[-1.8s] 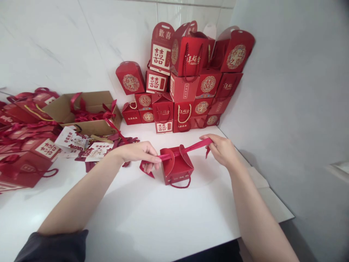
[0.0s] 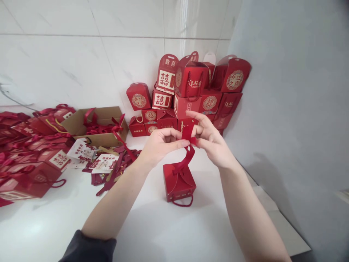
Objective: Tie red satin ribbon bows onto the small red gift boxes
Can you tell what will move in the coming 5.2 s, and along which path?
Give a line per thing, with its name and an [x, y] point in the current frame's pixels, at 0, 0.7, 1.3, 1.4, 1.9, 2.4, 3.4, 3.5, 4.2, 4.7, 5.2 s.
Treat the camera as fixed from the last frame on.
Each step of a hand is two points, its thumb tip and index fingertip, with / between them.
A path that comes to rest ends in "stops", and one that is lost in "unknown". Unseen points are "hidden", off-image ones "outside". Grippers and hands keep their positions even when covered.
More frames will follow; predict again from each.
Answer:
red satin ribbon: [187, 153] [187, 153] [184, 152] [184, 152] [186, 152] [193, 147] [195, 144] [195, 144] [184, 167] stops
left hand: [189, 144]/[184, 141] [190, 145]/[181, 146] [188, 142]/[178, 143] [188, 143]/[178, 143] [191, 149]/[185, 139] [180, 176]/[181, 165] [182, 179]/[187, 178] [183, 180]/[187, 178] [184, 180]/[181, 182] [183, 179]/[184, 180] [184, 179]/[185, 180]
right hand: [191, 140]/[187, 115] [189, 146]/[186, 138] [197, 127]/[192, 147] [194, 129]/[192, 146] [190, 131]/[195, 142] [211, 122]/[209, 135] [205, 119]/[210, 136] [206, 119]/[208, 136] [194, 159]/[193, 164] [185, 173]/[181, 166] [192, 164]/[191, 166]

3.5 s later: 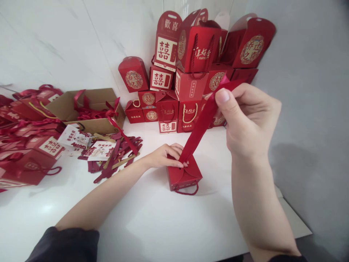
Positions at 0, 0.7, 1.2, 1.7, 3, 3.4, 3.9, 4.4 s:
red satin ribbon: [202, 125] [184, 154] [185, 153] [187, 154] [188, 155] [188, 154] [201, 153] [187, 158]
left hand: [183, 168]/[187, 166] [185, 168]/[181, 170] [184, 167]/[184, 168] [185, 167]/[186, 167] [185, 166]/[186, 168] [185, 166]/[188, 166] [185, 163]/[188, 165] [186, 161]/[187, 164]
right hand: [220, 89]/[221, 114] [196, 145]/[194, 151] [186, 161]/[181, 153] [194, 151]/[192, 153] [192, 163]/[186, 154] [186, 158]/[183, 154] [229, 142]/[229, 145] [133, 175]/[125, 177]

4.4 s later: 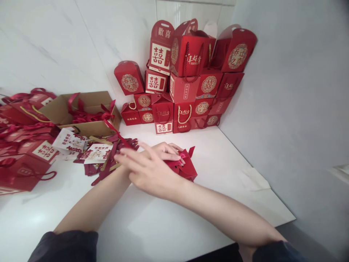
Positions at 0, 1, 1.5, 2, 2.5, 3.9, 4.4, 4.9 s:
small red gift box with cord handle: [182, 167] [181, 171] [179, 172] [177, 173] [179, 170] stops
red satin ribbon: [182, 156] [164, 165] [177, 164] [184, 166] stops
right hand: [132, 174]/[123, 177] [182, 155]/[185, 160] [185, 174]/[184, 177] [184, 157]/[178, 157] [186, 159]/[181, 159] [189, 158]/[183, 153] [192, 151]/[192, 153] [188, 154]/[185, 153]

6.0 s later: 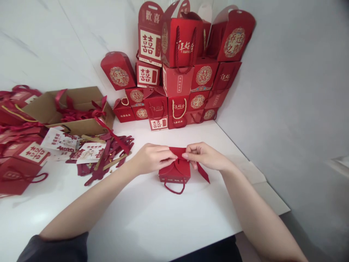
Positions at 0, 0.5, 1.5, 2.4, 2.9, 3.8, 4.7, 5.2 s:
red satin ribbon: [181, 158] [176, 159] [175, 160] [172, 158] [174, 160] [173, 159] [171, 159] [175, 159]
left hand: [173, 160]/[175, 159] [170, 163]/[161, 155] [166, 161]/[164, 165] [172, 165]/[176, 157] [174, 162]/[170, 155] [173, 160]/[167, 156] [174, 164]/[170, 157] [170, 159]/[175, 155]
right hand: [183, 157]/[189, 162] [188, 158]/[194, 164] [187, 159]/[193, 164] [177, 161]/[170, 157] [178, 151]/[179, 152] [176, 159]/[176, 153] [180, 158]/[176, 164] [181, 158]/[178, 163]

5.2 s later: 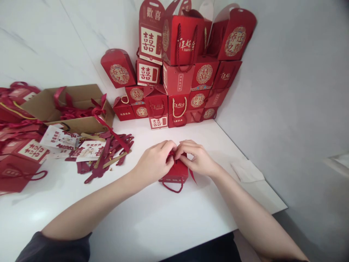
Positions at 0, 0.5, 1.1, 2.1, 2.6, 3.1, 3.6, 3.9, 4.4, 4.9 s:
small red gift box with cord handle: [173, 167] [172, 167] [171, 169] [171, 166] [171, 166] [168, 163] [168, 162] [168, 162] [168, 162] [165, 159]
red satin ribbon: [175, 156] [177, 158] [180, 158] [174, 155] [174, 158] [176, 153] [168, 153] [168, 153] [169, 154] [168, 151]
left hand: [170, 157]/[175, 153] [171, 155]/[174, 158] [171, 157]/[173, 160] [170, 151]/[161, 159] [165, 158]/[161, 161] [161, 159]/[170, 159] [160, 162]/[157, 155] [162, 161]/[159, 154] [165, 162]/[160, 162] [164, 148]/[158, 151]
right hand: [181, 156]/[178, 161] [176, 155]/[172, 156] [177, 156]/[177, 158] [177, 156]/[178, 157] [183, 152]/[187, 157] [185, 150]/[185, 154] [180, 153]/[175, 148] [180, 151]/[173, 143] [179, 151]/[174, 146] [180, 158]/[180, 160]

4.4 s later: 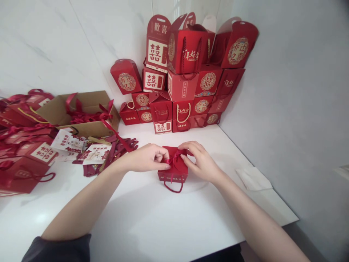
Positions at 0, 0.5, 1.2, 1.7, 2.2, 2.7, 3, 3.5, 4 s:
small red gift box with cord handle: [173, 167] [170, 163] [169, 164] [168, 164] [167, 165] [164, 168] [169, 170] [175, 177] [176, 177]
red satin ribbon: [174, 159] [173, 156] [172, 157] [171, 156] [171, 156] [170, 159] [173, 161] [177, 168] [178, 168]
left hand: [170, 167]/[165, 166] [170, 153]/[163, 156] [161, 158]/[168, 159] [164, 154]/[159, 157] [165, 158]/[154, 160] [167, 158]/[156, 160] [174, 170]/[161, 162] [176, 179]/[164, 166] [175, 178]/[165, 167]
right hand: [184, 156]/[179, 151] [185, 163]/[185, 165] [184, 165]/[188, 168] [181, 166]/[187, 167] [174, 167]/[171, 169] [176, 182]/[174, 181] [179, 159]/[181, 160] [182, 155]/[177, 153] [182, 162]/[185, 165]

